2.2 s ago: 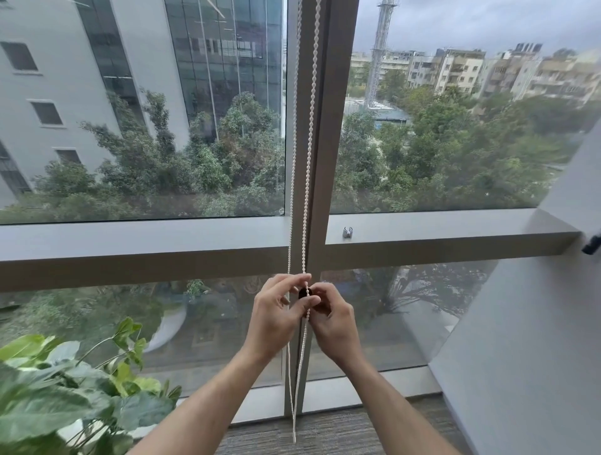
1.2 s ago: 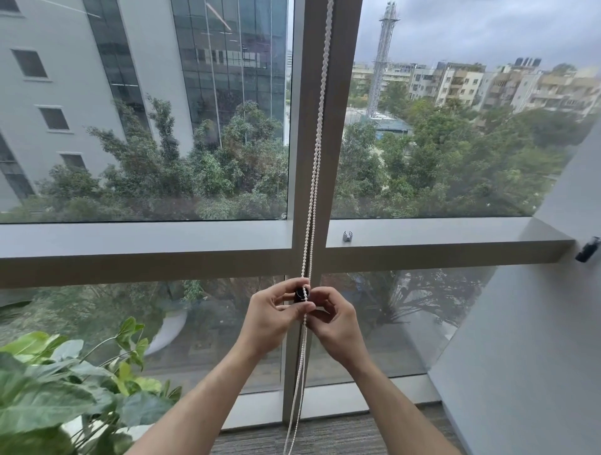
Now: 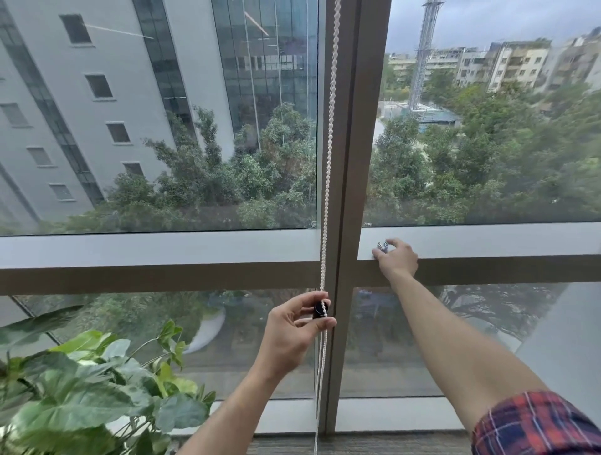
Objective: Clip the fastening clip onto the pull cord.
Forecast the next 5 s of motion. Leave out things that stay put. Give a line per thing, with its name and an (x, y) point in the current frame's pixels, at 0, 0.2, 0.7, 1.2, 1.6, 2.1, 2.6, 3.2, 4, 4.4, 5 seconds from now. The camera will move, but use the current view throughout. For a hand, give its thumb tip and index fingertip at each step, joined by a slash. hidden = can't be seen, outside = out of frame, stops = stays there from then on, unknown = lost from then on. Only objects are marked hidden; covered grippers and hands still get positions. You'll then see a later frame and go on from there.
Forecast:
white beaded pull cord: (325, 225) (325, 225) (326, 229) (324, 230) (326, 234) (325, 238) (324, 241) (320, 246) (317, 244) (314, 244) (320, 243)
black cylindrical cord weight: (320, 309) (319, 308) (320, 304) (324, 301) (327, 303) (325, 308) (322, 314) (319, 319) (314, 325) stops
silver fastening clip: (382, 248) (384, 248) (355, 279) (341, 293) (332, 299) (326, 303) (323, 311) (315, 321) (310, 322) (310, 319) (314, 317)
left hand: (334, 322)/(327, 295) (332, 319)/(325, 293) (336, 315)/(328, 289) (338, 310)/(332, 285) (340, 309)/(338, 286) (338, 321)/(336, 294) (336, 327)/(337, 303) (330, 332)/(329, 314) (323, 331)/(324, 316) (323, 332)/(326, 309) (329, 328)/(332, 309)
right hand: (375, 248)/(386, 242) (375, 250)/(384, 246) (344, 285)/(355, 280) (337, 294)/(343, 290) (331, 308)/(334, 290) (329, 310)/(329, 294) (335, 311)/(320, 287) (330, 317)/(312, 294) (330, 316)/(307, 293) (337, 314)/(309, 290) (336, 313)/(313, 290)

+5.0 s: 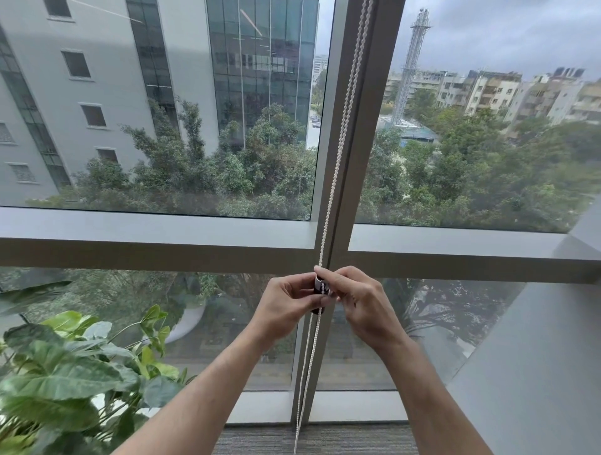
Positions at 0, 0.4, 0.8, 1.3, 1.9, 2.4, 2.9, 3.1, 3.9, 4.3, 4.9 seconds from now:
white beaded pull cord: (326, 225) (325, 226) (322, 227) (321, 228) (339, 229) (333, 230) (330, 229) (332, 230) (329, 233) (342, 233) (335, 231)
black cylindrical cord weight: (319, 295) (320, 296) (320, 292) (321, 288) (321, 284) (323, 286) (326, 287) (326, 288) (325, 291) (329, 288) (334, 301)
silver fastening clip: (320, 285) (321, 286) (321, 285) (330, 283) (336, 284) (335, 287) (337, 288) (337, 288) (342, 289) (341, 280) (341, 273)
left hand: (330, 298)/(332, 282) (329, 300)/(331, 285) (327, 299)/(330, 283) (332, 296)/(336, 274) (333, 292)/(330, 266) (335, 294)/(332, 268) (335, 296)/(332, 271) (335, 295)/(333, 270) (342, 298)/(337, 273) (355, 297)/(350, 274) (351, 291)/(354, 274)
right hand: (336, 287)/(317, 265) (337, 288)/(318, 267) (326, 283)/(317, 267) (333, 283)/(329, 278) (340, 286)/(340, 277) (342, 290)/(337, 279) (345, 290)/(342, 277) (340, 294)/(339, 279) (342, 289)/(343, 277) (349, 281)/(344, 264) (347, 270)/(343, 261)

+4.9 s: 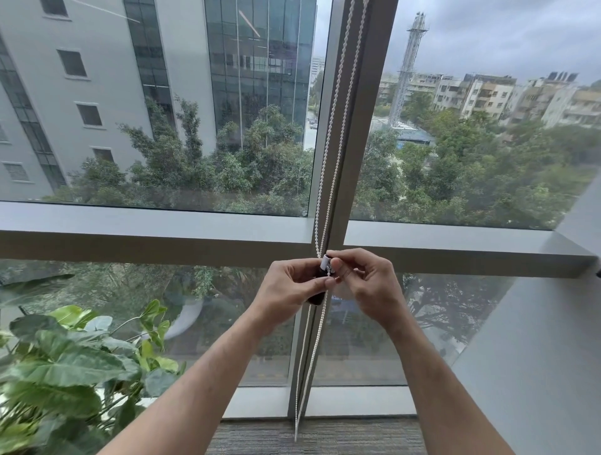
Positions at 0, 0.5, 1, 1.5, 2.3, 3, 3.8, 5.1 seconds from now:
white beaded pull cord: (319, 223) (315, 225) (314, 224) (318, 221) (321, 219) (323, 219) (323, 223) (333, 231)
silver fastening clip: (325, 264) (316, 266) (316, 264) (316, 261) (312, 259) (314, 259) (320, 272) hidden
left hand: (334, 281)/(337, 265) (320, 281)/(327, 267) (320, 280)/(325, 265) (319, 278)/(326, 264) (319, 274)/(324, 261) (322, 275)/(324, 261) (324, 290)/(327, 268) (328, 315)/(336, 281)
right hand: (331, 261)/(326, 252) (323, 261)/(315, 252) (323, 261)/(317, 251) (324, 259)/(318, 251) (319, 277)/(309, 250) (306, 304)/(309, 245) (330, 294)/(336, 250) (316, 300)/(327, 279)

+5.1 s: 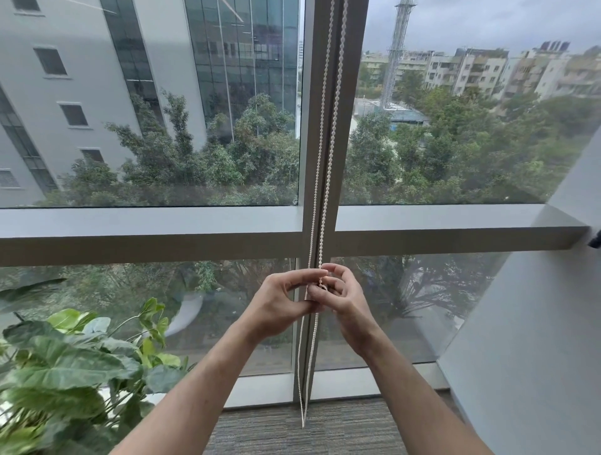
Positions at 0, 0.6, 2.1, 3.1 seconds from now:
white beaded pull cord: (323, 218) (306, 240) (302, 337) (306, 361)
black cylindrical cord weight: hidden (318, 327) (320, 424) (313, 451)
silver fastening clip: hidden (313, 335) (312, 430) (309, 448)
left hand: (323, 304)/(329, 269) (303, 306)/(294, 293) (302, 413)/(301, 411) (302, 437)/(303, 432)
right hand: (310, 290)/(320, 268) (294, 340)/(314, 308) (301, 429)/(322, 408) (301, 444)/(309, 441)

